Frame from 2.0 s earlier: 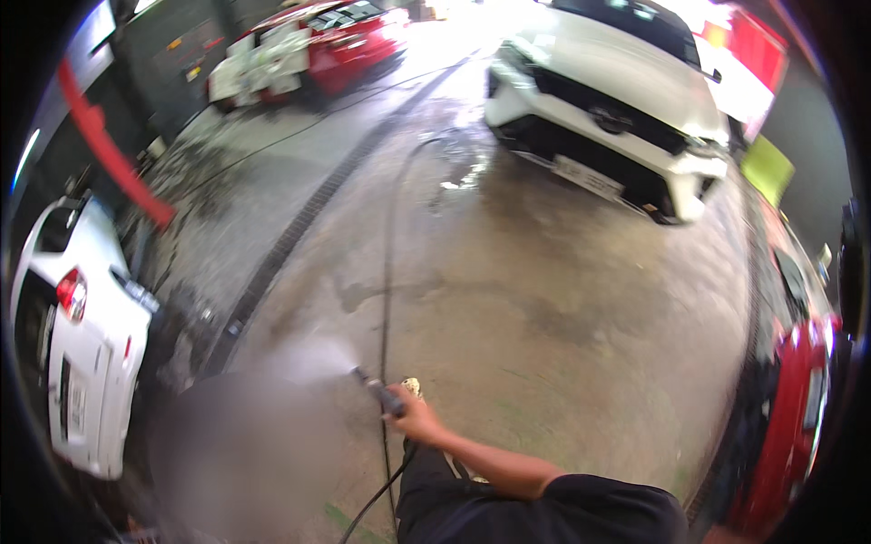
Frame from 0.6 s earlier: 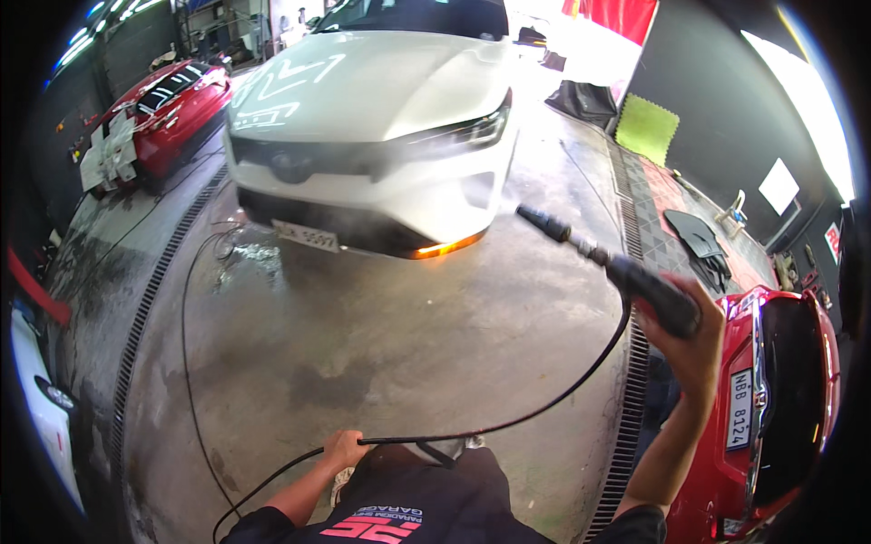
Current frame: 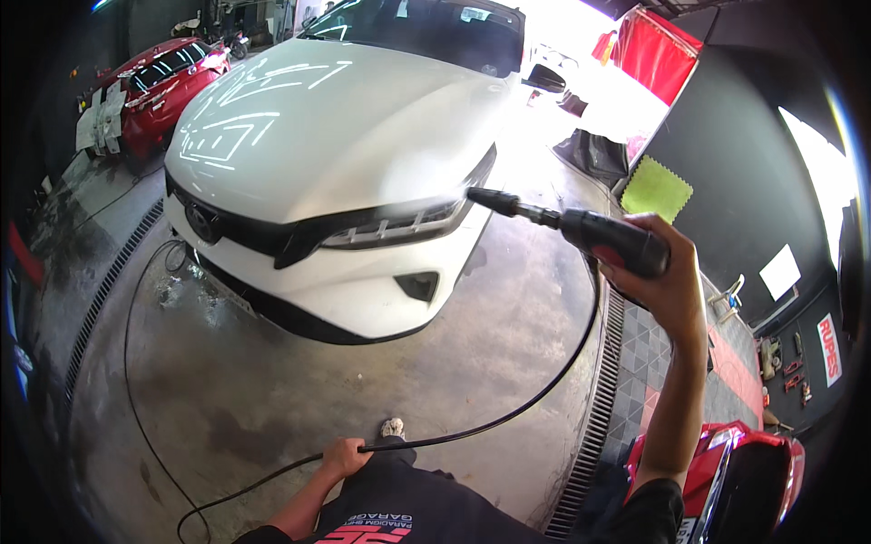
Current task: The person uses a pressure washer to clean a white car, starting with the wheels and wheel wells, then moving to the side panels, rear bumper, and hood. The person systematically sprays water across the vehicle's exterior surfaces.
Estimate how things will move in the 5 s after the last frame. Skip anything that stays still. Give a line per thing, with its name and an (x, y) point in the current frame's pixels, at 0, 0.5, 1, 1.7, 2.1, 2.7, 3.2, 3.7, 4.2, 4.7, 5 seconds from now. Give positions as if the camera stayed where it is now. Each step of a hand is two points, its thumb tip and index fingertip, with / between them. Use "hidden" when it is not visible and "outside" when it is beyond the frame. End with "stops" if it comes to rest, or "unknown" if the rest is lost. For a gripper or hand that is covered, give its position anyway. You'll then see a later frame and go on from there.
black and red pressure washer gun: (599, 235) (549, 92) (496, 28) (330, 7) (316, 13) (205, 66) (177, 91) (169, 89) (175, 85) (182, 84) (197, 59)
black pressure washer hose: (517, 412) (535, 268) (478, 162) (336, 156) (335, 174) (225, 211) (197, 248) (140, 261) (136, 247) (149, 240) (162, 243)
left hand: (371, 451)/(360, 449) (410, 356)/(398, 362) (402, 296)/(399, 312) (229, 298)/(225, 315) (181, 321)/(179, 337) (101, 306)/(95, 320) (85, 303)/(81, 318) (71, 279)/(66, 291) (74, 275)/(67, 285) (80, 275)/(73, 284) (96, 268)/(88, 274)
right hand: (607, 267)/(623, 228) (559, 100)/(562, 86) (502, 37)/(502, 30) (336, 10)/(340, 5) (322, 7)/(326, 1) (201, 67)/(211, 55) (175, 93)/(183, 80) (164, 93)/(176, 78) (171, 87)/(181, 75) (178, 88)/(189, 76) (192, 62)/(203, 50)

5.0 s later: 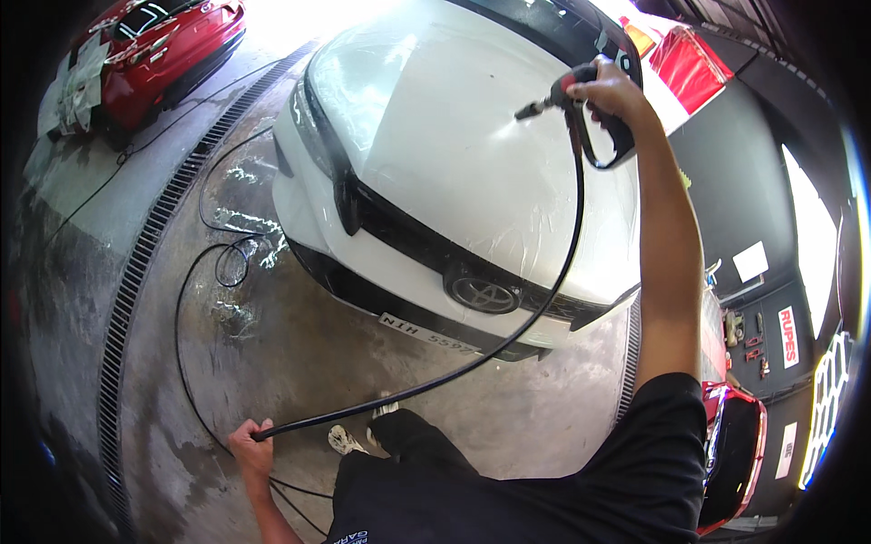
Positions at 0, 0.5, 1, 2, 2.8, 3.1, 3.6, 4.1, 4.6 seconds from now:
black and red pressure washer gun: (573, 87) (543, 34) (539, 46) (569, 258) (610, 147) (618, 57) (592, 22) (663, 76) (635, 47)
black pressure washer hose: (483, 360) (479, 270) (499, 282) (463, 313) (499, 236) (533, 248) (491, 233) (550, 231) (568, 203)
left hand: (266, 421)/(255, 439) (302, 355)/(289, 375) (312, 346)/(299, 349) (467, 153)/(455, 146) (476, 279)/(478, 268) (374, 338)/(363, 340) (300, 305)/(289, 309) (393, 282)/(374, 288) (472, 290)/(456, 302)
right hand: (568, 87)/(582, 77) (540, 35)/(545, 34) (539, 49)/(553, 41) (564, 280)/(597, 268) (612, 168)/(635, 163) (617, 61)/(637, 64) (593, 26)/(613, 27) (664, 79)/(674, 76) (632, 51)/(640, 46)

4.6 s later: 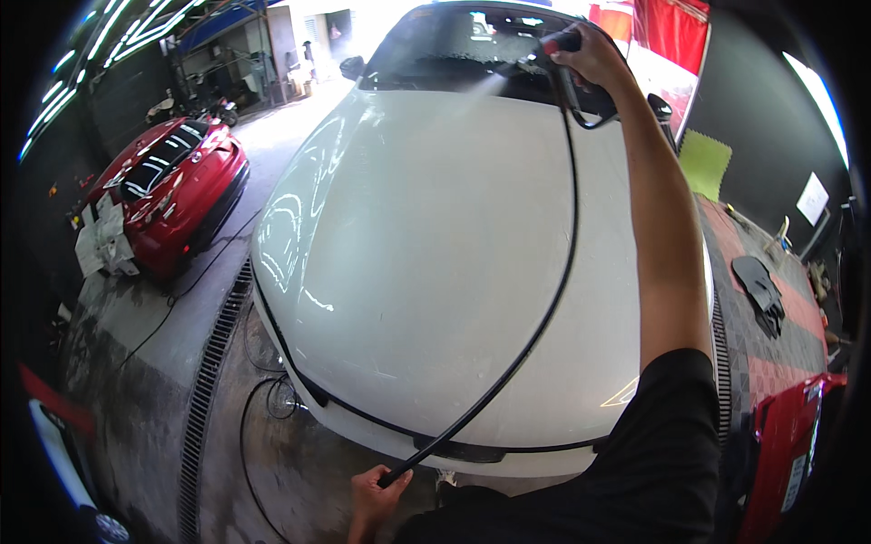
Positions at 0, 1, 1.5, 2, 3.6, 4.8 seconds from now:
black and red pressure washer gun: (558, 45) hidden hidden (808, 194) (698, 83) (705, 90)
black pressure washer hose: (544, 324) (756, 454) (785, 379) (769, 267) (672, 164) (676, 147)
left hand: (409, 471)/(397, 482) (651, 532)/(633, 535) (735, 455)/(724, 463) (751, 334)/(749, 346) (730, 252)/(730, 257) (725, 199)/(725, 202)

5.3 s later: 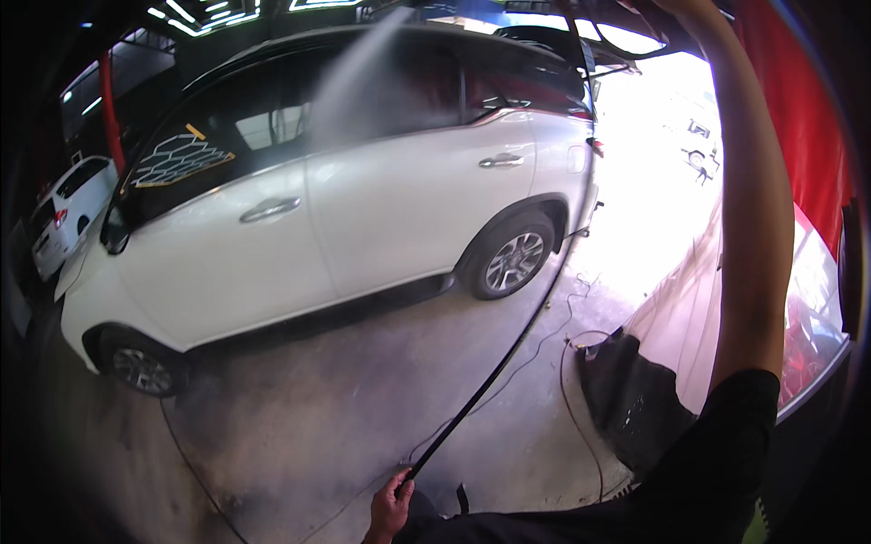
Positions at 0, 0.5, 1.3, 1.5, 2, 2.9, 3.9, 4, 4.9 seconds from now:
black and red pressure washer gun: (612, 16) (654, 53) (670, 69) (630, 49) (619, 54) (657, 133) (619, 161) (609, 155) (570, 152)
black pressure washer hose: (538, 313) (545, 173) (643, 171) (598, 159) (609, 167) (630, 221) (580, 242) (586, 245) (568, 247)
left hand: (410, 484)/(403, 472) (484, 316)/(485, 321) (586, 243)/(579, 244) (593, 252)/(586, 254) (598, 262)/(592, 261) (589, 268)/(580, 271) (563, 279)/(560, 283) (562, 283)/(559, 286) (543, 301)/(536, 311)

